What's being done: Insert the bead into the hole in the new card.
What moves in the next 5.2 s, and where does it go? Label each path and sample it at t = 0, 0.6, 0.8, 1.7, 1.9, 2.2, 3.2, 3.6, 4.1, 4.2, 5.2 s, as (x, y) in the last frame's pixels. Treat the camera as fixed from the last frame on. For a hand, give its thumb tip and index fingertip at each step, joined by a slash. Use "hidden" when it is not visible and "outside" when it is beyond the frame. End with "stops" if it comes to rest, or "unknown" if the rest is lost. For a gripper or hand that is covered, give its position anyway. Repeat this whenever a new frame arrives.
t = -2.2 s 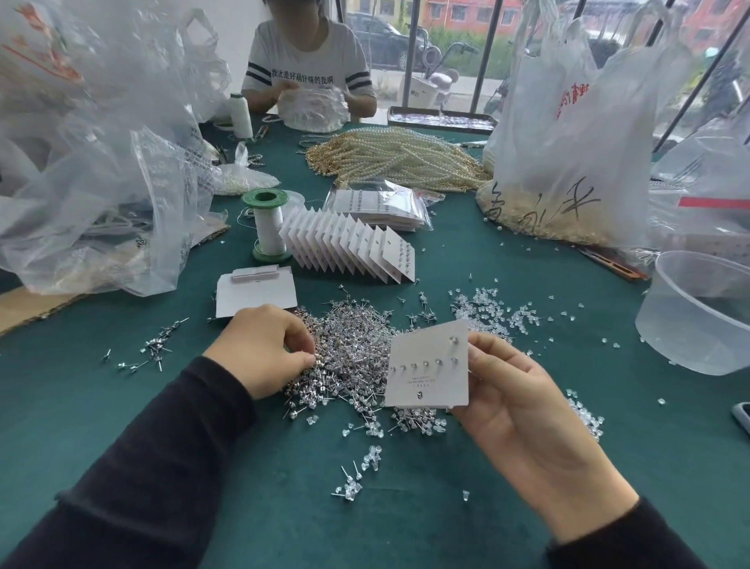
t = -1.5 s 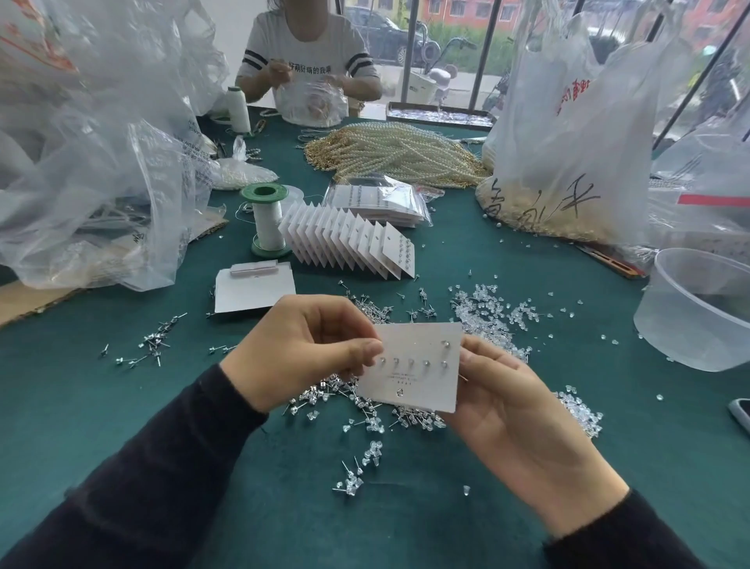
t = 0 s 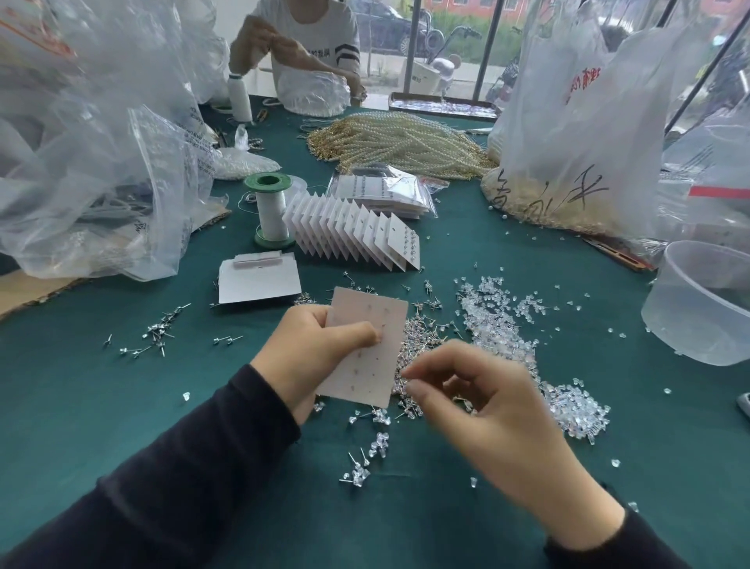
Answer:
white earring display card: (362, 347) (358, 347) (365, 352) (389, 373) (387, 372) (390, 374) (390, 377) (387, 380) (432, 366) (436, 369) (451, 383)
left hand: (379, 336)/(379, 332) (378, 332)/(376, 331) (381, 339)/(380, 336) (406, 362)/(402, 368) (406, 363)/(402, 365) (406, 365)/(396, 369) (408, 370)/(405, 374) (405, 371)/(404, 374) (290, 300)/(284, 301) (300, 306)/(290, 303) (416, 340)/(424, 335)
right hand: (401, 391)/(398, 386) (384, 430)/(380, 430) (420, 373)/(417, 373) (413, 356)/(411, 352) (413, 356)/(413, 356) (417, 352)/(414, 354) (422, 355)/(419, 357) (424, 354)/(416, 359) (447, 341)/(445, 336) (443, 345)/(443, 341) (448, 374)/(414, 343)

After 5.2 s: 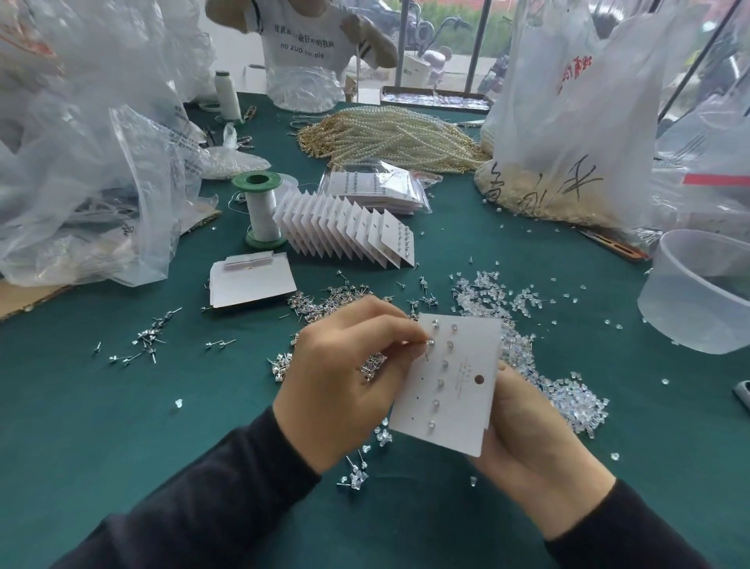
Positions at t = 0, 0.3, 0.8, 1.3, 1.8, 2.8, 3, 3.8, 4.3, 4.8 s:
white earring display card: (448, 382) (459, 370) (365, 293) (357, 300) (384, 329) (399, 343) stops
left hand: (411, 339)/(419, 334) (459, 389)/(440, 344) (379, 322)/(375, 313) (374, 323)/(377, 305) (395, 352)/(398, 337) (406, 360)/(421, 350) (404, 361)/(413, 349) (408, 362)/(417, 352) (413, 360)/(419, 351) (407, 360)/(413, 344)
right hand: (444, 374)/(409, 342) (453, 353)/(423, 333) (406, 376)/(403, 369) (381, 418)/(375, 421) (426, 352)/(427, 348) (427, 355)/(418, 360) (427, 355)/(417, 367) (419, 364)/(412, 373) (422, 363)/(419, 365) (417, 360)/(416, 364)

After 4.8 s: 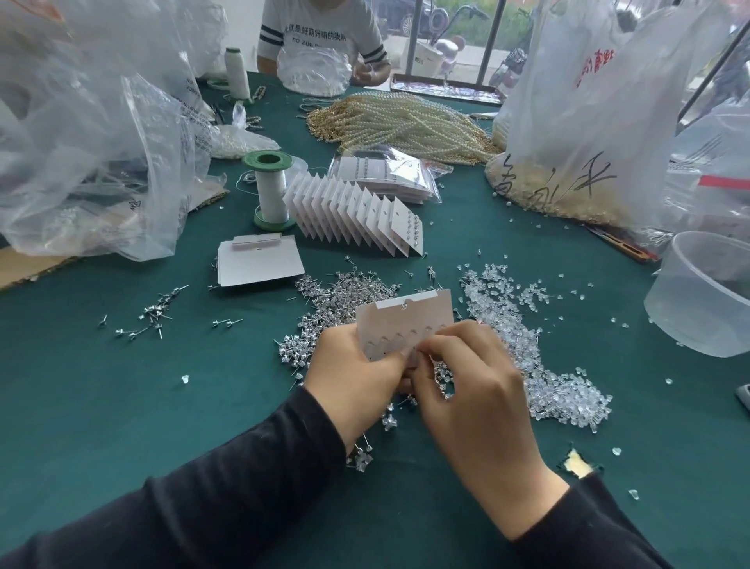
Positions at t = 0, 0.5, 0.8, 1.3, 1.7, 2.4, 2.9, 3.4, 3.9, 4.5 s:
white earring display card: (405, 330) (441, 302) (485, 294) (491, 301) (479, 308) (448, 325) (437, 311) (373, 285) (388, 292) (396, 307)
left hand: (416, 347)/(423, 331) (398, 254)/(427, 316) (306, 281)/(295, 288) (304, 283)/(296, 283) (316, 261)/(312, 265) (448, 318)/(451, 315) (432, 304)/(430, 304) (355, 268)/(354, 272) (368, 286)/(367, 288) (378, 297)/(372, 298)
right hand: (426, 348)/(424, 351) (459, 324)/(453, 324) (474, 328)/(462, 312) (498, 342)/(458, 304) (464, 330)/(446, 296) (431, 348)/(394, 331) (425, 350)/(428, 342) (362, 437)/(367, 439) (383, 427)/(386, 426) (386, 442)/(372, 441)

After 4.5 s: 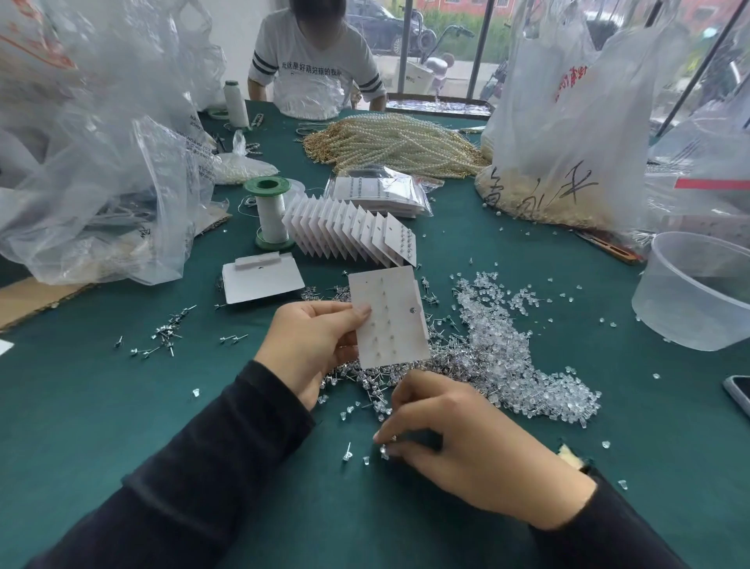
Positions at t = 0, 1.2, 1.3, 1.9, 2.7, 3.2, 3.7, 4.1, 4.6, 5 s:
white earring display card: (389, 317) (428, 348) (427, 347) (426, 354) (430, 352) (430, 355) (455, 333) (462, 332) (460, 355) (452, 366)
left hand: (372, 307)/(367, 309) (415, 333)/(415, 342) (413, 332)/(414, 339) (414, 336)/(413, 352) (413, 332)/(417, 349) (414, 336)/(415, 353) (333, 300)/(340, 302) (308, 305)/(305, 313) (430, 323)/(436, 316) (425, 326)/(438, 326)
right hand: (384, 443)/(371, 443) (428, 341)/(427, 344) (429, 341)/(430, 343) (427, 345)/(424, 349) (431, 344)/(430, 345) (428, 348)/(428, 351) (460, 325)/(456, 326) (475, 326)/(462, 321) (474, 342)/(415, 313) (457, 350)/(407, 328)

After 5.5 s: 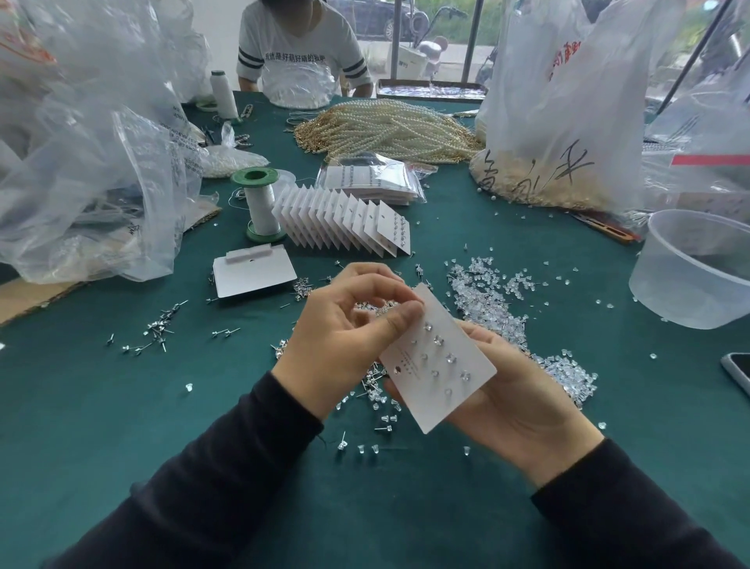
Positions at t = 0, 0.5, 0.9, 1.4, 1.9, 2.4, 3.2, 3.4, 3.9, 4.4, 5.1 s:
white earring display card: (432, 357) (414, 338) (388, 316) (385, 315) (380, 321) (402, 347) (431, 403) (432, 400) (449, 378) (523, 299) (511, 293)
left hand: (422, 311)/(425, 307) (427, 301)/(428, 319) (368, 299)/(373, 300) (363, 292)/(364, 286) (361, 296)/(364, 286) (380, 321)/(380, 316) (415, 387)/(408, 364) (420, 378)/(411, 364) (440, 348)/(435, 348) (511, 280)/(519, 289) (499, 276)/(499, 281)
right hand: (432, 347)/(393, 323) (419, 326)/(414, 326) (392, 373)/(400, 369) (377, 447)/(373, 451) (363, 433)/(350, 436) (426, 345)/(425, 339) (421, 391)/(422, 392) (422, 391)/(422, 391) (441, 371)/(437, 365) (513, 309)/(512, 298) (507, 298)/(505, 291)

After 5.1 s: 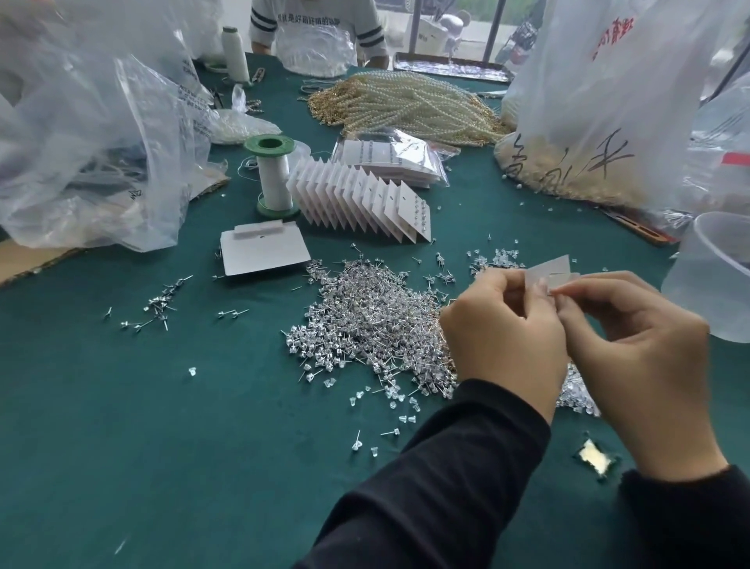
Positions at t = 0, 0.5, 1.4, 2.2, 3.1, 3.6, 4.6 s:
white earring display card: (553, 293) (550, 304) (605, 278) (612, 299) (596, 306) (532, 353) (519, 355)
left hand: (541, 274)/(539, 279) (529, 279)/(533, 283) (387, 349)/(390, 309) (365, 285)/(358, 286) (382, 294)/(388, 294) (493, 284)/(496, 278) (488, 293)/(492, 289)
right hand: (547, 298)/(548, 291) (536, 307)/(534, 304) (622, 260)/(599, 239) (634, 275)/(597, 255) (639, 291)/(575, 261) (531, 333)/(472, 305) (517, 325)/(494, 316)

